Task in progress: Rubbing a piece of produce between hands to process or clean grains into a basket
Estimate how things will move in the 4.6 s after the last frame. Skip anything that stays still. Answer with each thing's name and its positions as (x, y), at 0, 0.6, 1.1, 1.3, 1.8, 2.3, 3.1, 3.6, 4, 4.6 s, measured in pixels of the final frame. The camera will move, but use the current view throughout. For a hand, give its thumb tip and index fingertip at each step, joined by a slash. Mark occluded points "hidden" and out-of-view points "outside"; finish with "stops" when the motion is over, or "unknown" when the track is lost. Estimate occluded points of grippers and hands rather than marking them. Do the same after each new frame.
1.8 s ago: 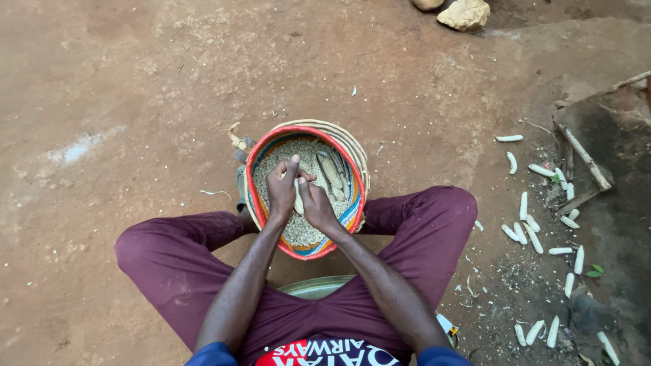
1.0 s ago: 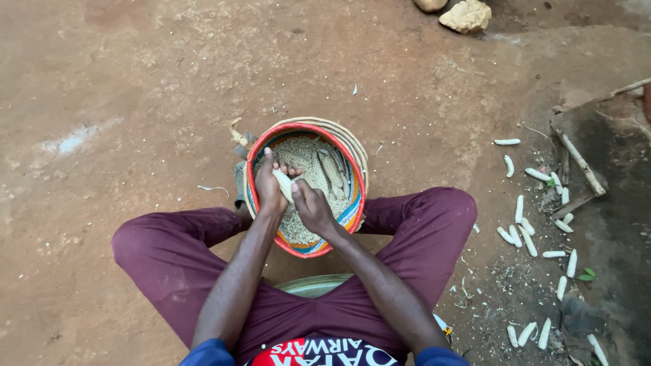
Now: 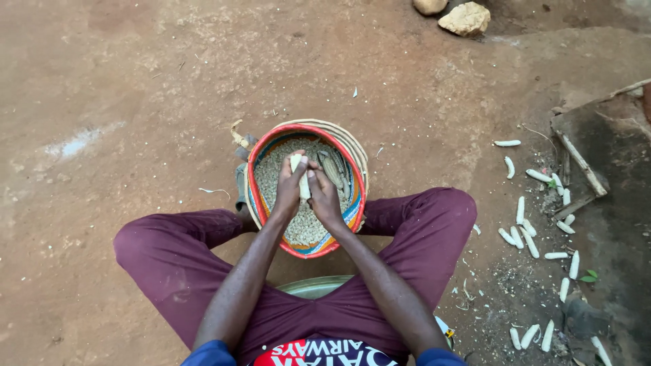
slender white corn cob: (301, 177) (286, 169) (295, 171) (294, 170) (294, 171) (295, 175) (288, 175) (300, 186) (302, 190) (295, 186)
left hand: (306, 160)/(302, 152) (298, 157)/(286, 155) (307, 166)/(304, 164) (307, 164)/(300, 160) (304, 164)/(306, 161) (301, 162)/(300, 153) (293, 160)/(285, 155) (300, 155)/(310, 168) (302, 159)/(311, 170) (284, 158)/(289, 165)
right hand: (309, 169)/(296, 178) (310, 170)/(306, 179) (314, 170)/(309, 173) (313, 171)/(311, 170) (307, 177)/(313, 165) (309, 168)/(312, 164) (301, 179)/(305, 183) (307, 181)/(302, 198) (307, 175)/(298, 197) (304, 183)/(297, 200)

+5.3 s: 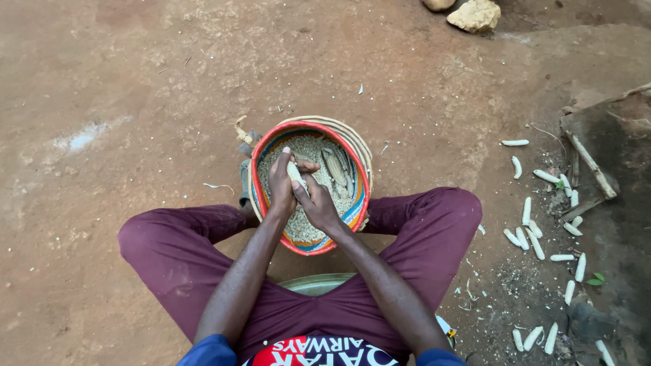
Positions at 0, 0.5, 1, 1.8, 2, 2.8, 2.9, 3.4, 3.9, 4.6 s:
slender white corn cob: (296, 176) (301, 176) (305, 183) (312, 185) (308, 188) (306, 195) (303, 191) (303, 189) (297, 187) (296, 190)
left hand: (287, 150)/(293, 161) (293, 147)/(307, 163) (293, 152)/(318, 159) (303, 162)/(324, 158) (297, 160)/(321, 160) (309, 153)/(314, 171) (290, 154)/(300, 173) (288, 147)/(298, 162) (284, 148)/(294, 142) (272, 150)/(280, 146)
right hand: (294, 174)/(290, 183) (293, 179)/(292, 190) (305, 168)/(298, 179) (319, 170)/(312, 187) (313, 163)/(299, 180) (309, 173)/(300, 194) (305, 172)/(294, 189) (304, 172)/(299, 190) (304, 175)/(296, 194) (309, 174)/(297, 190)

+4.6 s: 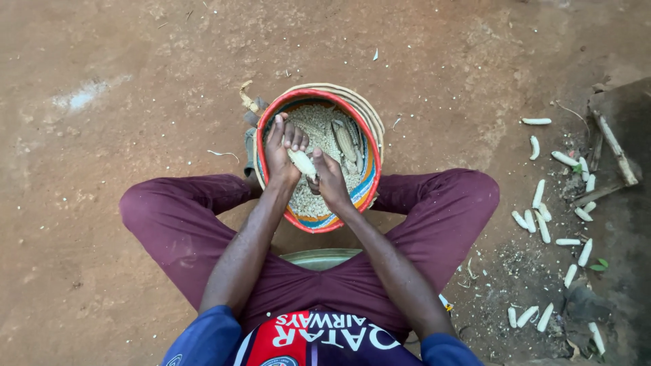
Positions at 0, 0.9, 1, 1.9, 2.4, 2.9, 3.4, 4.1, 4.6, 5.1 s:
slender white corn cob: (302, 164) (305, 162) (305, 161) (313, 166) (320, 168) (319, 170) (313, 162) (305, 160) (298, 153) (302, 150)
left hand: (278, 119)/(287, 115) (291, 120)/(301, 119) (298, 121)/(309, 118) (304, 124)/(329, 130) (308, 128)/(337, 122) (312, 130)/(333, 130) (300, 129)/(315, 147) (282, 122)/(299, 138) (277, 119)/(290, 134) (283, 121)/(299, 135)
right hand: (317, 147)/(304, 163) (314, 153)/(306, 173) (313, 150)/(305, 170) (320, 150)/(306, 168) (324, 138)/(307, 146) (322, 144)/(303, 154) (316, 143)/(306, 139) (309, 143)/(300, 157) (298, 166)/(302, 172) (298, 157)/(295, 165)

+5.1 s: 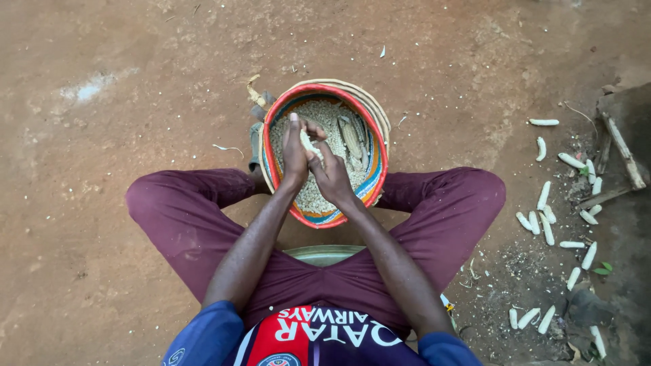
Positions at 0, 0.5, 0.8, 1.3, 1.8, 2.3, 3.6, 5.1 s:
slender white corn cob: (309, 146) (319, 154) (323, 163) (329, 165) (316, 143) (299, 148) (301, 148) hidden
left hand: (291, 117)/(307, 131) (313, 120)/(330, 143) (313, 120)/(332, 131) (320, 128)/(343, 124) (307, 122)/(315, 118) (284, 111)/(294, 126) (290, 111)/(294, 121) (314, 176)/(307, 156)
right hand: (306, 154)/(302, 161) (321, 142)/(309, 151) (321, 133)/(309, 143) (328, 127)/(316, 145) (316, 142)/(319, 137) (310, 156)/(311, 167) (312, 154)/(313, 171) unknown

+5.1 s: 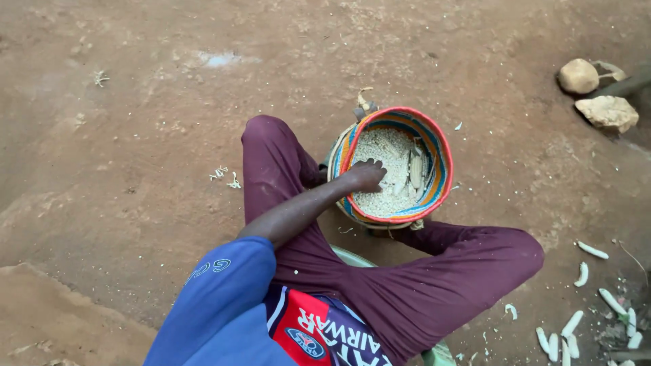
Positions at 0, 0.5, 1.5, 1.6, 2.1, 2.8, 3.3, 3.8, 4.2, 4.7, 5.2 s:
plump white corn cob: hidden hidden (390, 175) (399, 159) (403, 145) (391, 149) (396, 146) (407, 147) (397, 140) (401, 148) (403, 149)
thin strip of corn husk: hidden hidden hidden hidden (403, 168) (373, 175) hidden hidden hidden hidden hidden
left hand: (381, 191)/(383, 174) (392, 197)/(390, 183) (385, 183)/(388, 166) (395, 169)/(398, 157) (403, 151)/(406, 132) (402, 148)/(398, 148) (402, 137)/(400, 143) (400, 155)/(397, 143) (404, 141)/(408, 133) (406, 131)/(406, 134) (416, 135)/(412, 135)

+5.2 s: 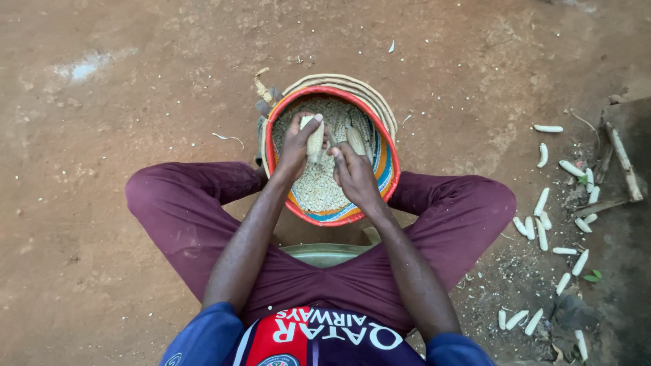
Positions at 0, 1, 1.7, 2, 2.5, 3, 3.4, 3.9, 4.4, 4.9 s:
small dark knife: (332, 142) (317, 154) (316, 156) (325, 150) (316, 159) (316, 161) (314, 158) (314, 154) (321, 149) (318, 154)
left hand: (319, 117)/(316, 115) (321, 127)/(320, 125) (319, 133)/(311, 128) (313, 123)/(314, 119) (312, 128)/(313, 120) (313, 125)/(315, 122) (316, 126)/(315, 126) (311, 124)/(310, 130) (304, 117)/(313, 126) (306, 119)/(313, 126)
right hand: (336, 151)/(327, 153) (316, 163)/(317, 181) (315, 158)/(313, 175) (327, 155)/(327, 172) (317, 166)/(319, 182) (316, 165)/(319, 183) (311, 163)/(311, 181) (312, 158)/(310, 170) (321, 155)/(317, 168) (315, 159)/(318, 173)

